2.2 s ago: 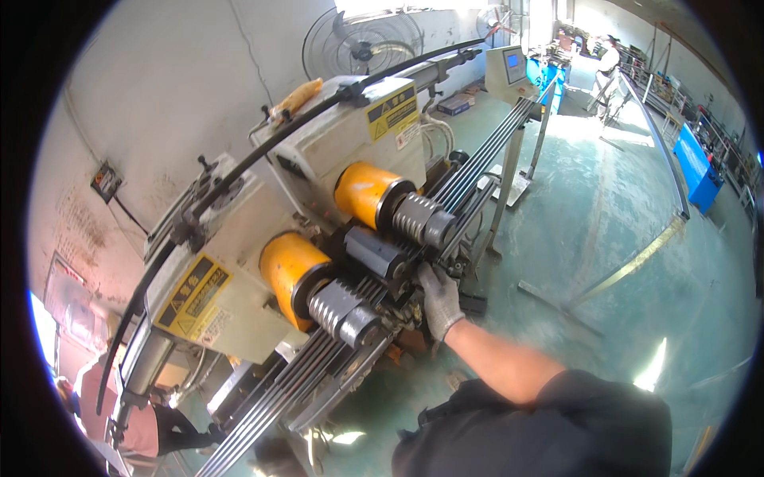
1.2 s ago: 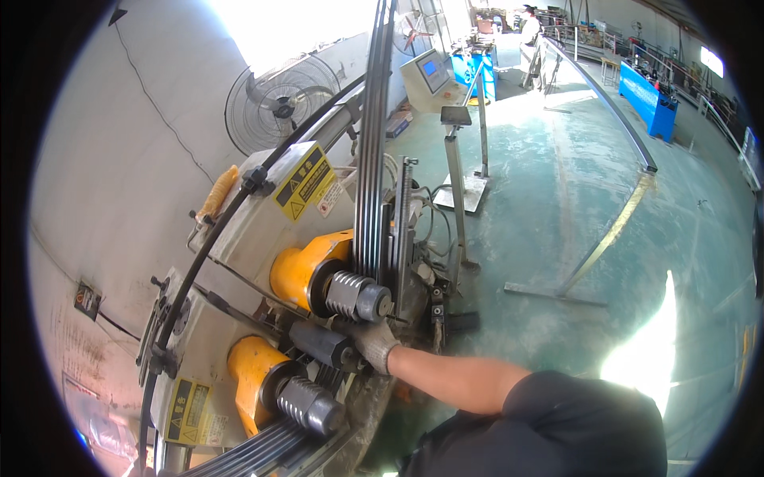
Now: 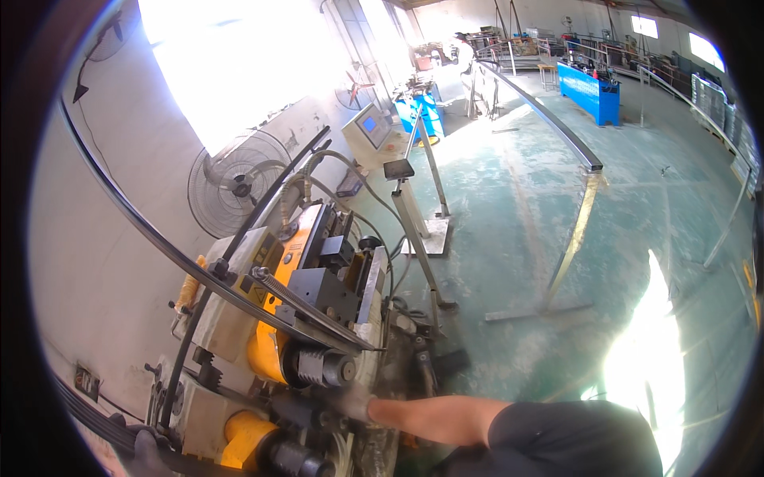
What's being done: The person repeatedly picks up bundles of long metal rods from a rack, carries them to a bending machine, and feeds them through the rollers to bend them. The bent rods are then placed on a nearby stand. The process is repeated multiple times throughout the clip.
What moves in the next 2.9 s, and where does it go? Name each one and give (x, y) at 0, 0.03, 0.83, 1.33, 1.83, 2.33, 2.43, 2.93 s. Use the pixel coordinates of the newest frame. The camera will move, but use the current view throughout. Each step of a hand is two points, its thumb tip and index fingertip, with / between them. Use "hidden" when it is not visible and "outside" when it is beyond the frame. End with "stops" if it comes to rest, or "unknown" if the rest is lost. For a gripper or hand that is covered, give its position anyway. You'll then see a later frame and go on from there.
bundle of long dark metal rods: (325, 417) (324, 417) (314, 426) (323, 434) (321, 434) (322, 430) (322, 429) (390, 425)
left hand: (146, 434)/(123, 416) (146, 434)/(123, 415) (135, 424)/(118, 404) (123, 433)/(111, 422) (129, 442)/(116, 429) (129, 447)/(118, 438) (130, 445)/(119, 437) unknown
right hand: (312, 389)/(312, 385) (312, 390)/(312, 386) (314, 389)/(316, 383) (330, 394)/(329, 388) (327, 395)/(328, 388) (330, 399)/(329, 391) (330, 400)/(329, 392) (393, 394)/(389, 391)

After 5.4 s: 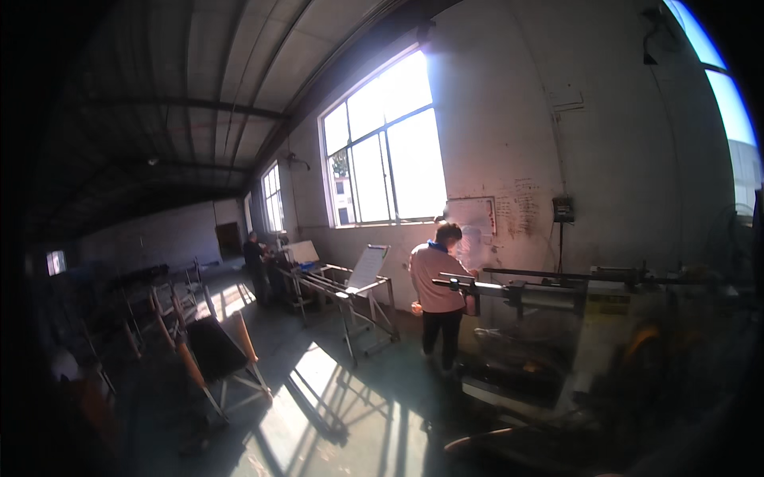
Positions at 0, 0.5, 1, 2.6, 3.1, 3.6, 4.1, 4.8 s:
left hand: outside outside (230, 432)/(230, 433) (185, 336)/(183, 337) (180, 339)/(179, 339) (180, 340)/(179, 340) (181, 336)/(180, 338) (198, 339)/(198, 338)

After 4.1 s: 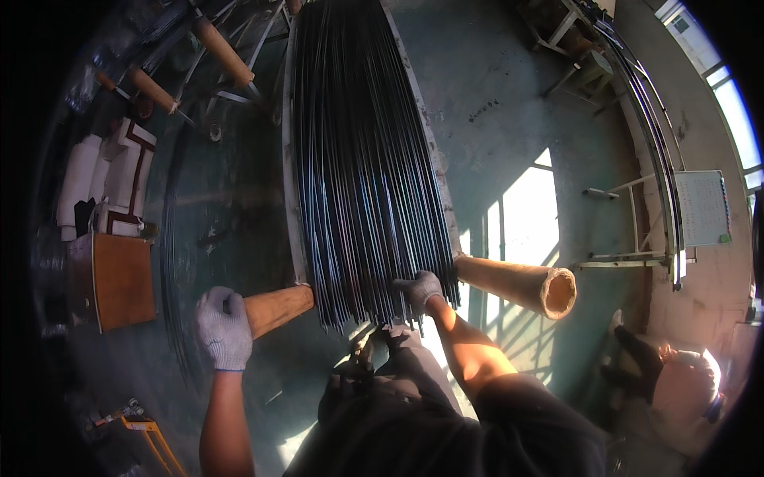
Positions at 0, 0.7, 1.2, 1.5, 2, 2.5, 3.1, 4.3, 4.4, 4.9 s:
bundle of long dark metal rods: (392, 161) (407, 208) (396, 299) (418, 372) (510, 460) outside outside outside stops
left hand: (233, 298)/(232, 298) (324, 351)/(323, 345) (419, 347)/(425, 357) (467, 443)/(464, 446) outside outside outside outside outside outside
right hand: (397, 283)/(414, 281) (432, 399)/(440, 404) outside outside outside outside outside outside stops

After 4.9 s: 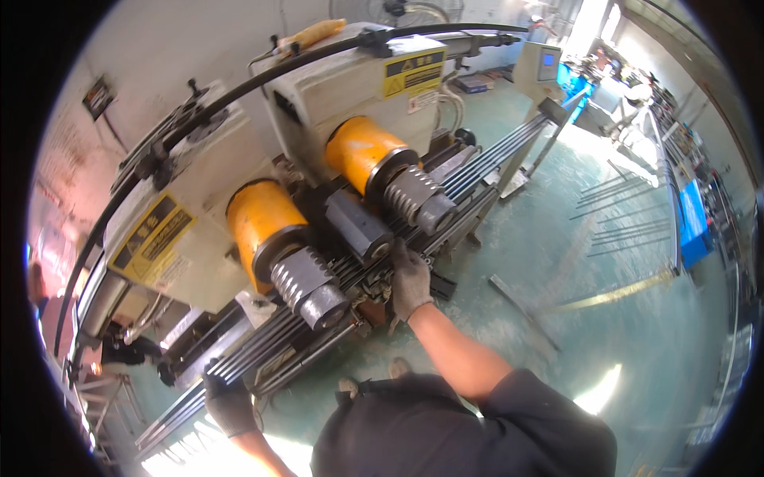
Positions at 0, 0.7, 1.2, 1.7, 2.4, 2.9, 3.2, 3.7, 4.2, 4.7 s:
bundle of long dark metal rods: (358, 270) (403, 236) (350, 271) (338, 283) (397, 247) (414, 245) (430, 260) (405, 260) (369, 244) (361, 245)
left hand: (225, 374)/(215, 364) (209, 379)/(215, 366) (150, 436)/(149, 425) (145, 447)/(144, 437) (152, 443)/(144, 432) (160, 460)/(168, 449) (240, 428)/(247, 418) (272, 401)/(262, 386) (249, 409)/(255, 403) (169, 411)/(177, 388)
right hand: (399, 242)/(386, 251) (417, 307)/(415, 308) (411, 352)/(415, 350) (406, 355)/(410, 348) (401, 367)/(406, 365) (396, 366)/(404, 364) (420, 340)/(427, 339) (417, 322)/(421, 321) (406, 274)/(402, 261) (400, 236)/(389, 233)

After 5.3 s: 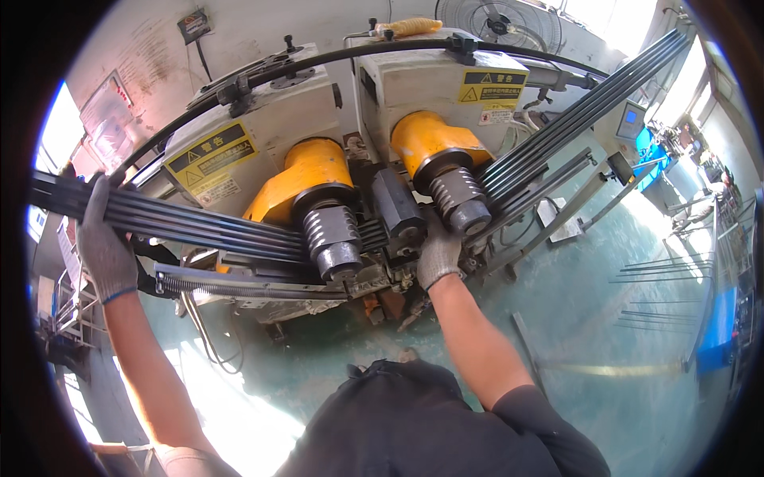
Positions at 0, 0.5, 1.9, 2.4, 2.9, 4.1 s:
bundle of long dark metal rods: (388, 231) (388, 231) (388, 231) (389, 241) (390, 246) (417, 291)
left hand: (102, 187)/(112, 172) (252, 32)/(242, 16) (255, 46)/(255, 35) (218, 2)/(217, 22) (201, 32)/(205, 32) (76, 211)/(79, 168)
right hand: (428, 212)/(429, 203) (424, 208)/(427, 204) (425, 205)/(428, 203) (426, 212)/(427, 208) (422, 224)/(423, 209) (443, 264)/(441, 254)

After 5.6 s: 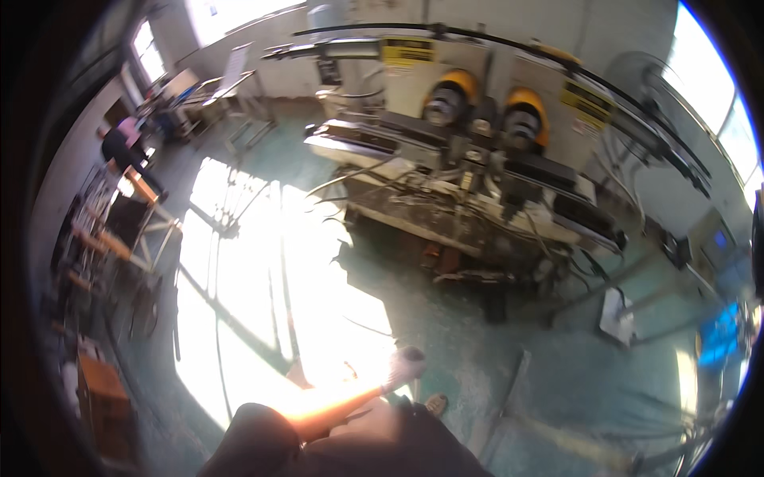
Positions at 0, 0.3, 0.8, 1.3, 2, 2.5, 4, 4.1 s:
left hand: (423, 366)/(419, 359) (319, 359)/(319, 355) (225, 331)/(225, 329) (164, 283)/(165, 284) (118, 258)/(119, 259) (95, 235)/(94, 237) (138, 220)/(137, 221) (139, 220)/(138, 221)
right hand: (634, 423)/(643, 420) (435, 380)/(442, 373) (376, 322)/(376, 329) (229, 226)/(235, 228) (173, 232)/(179, 230) (140, 227)/(145, 220) (148, 233)/(152, 231) (148, 234)/(152, 232)

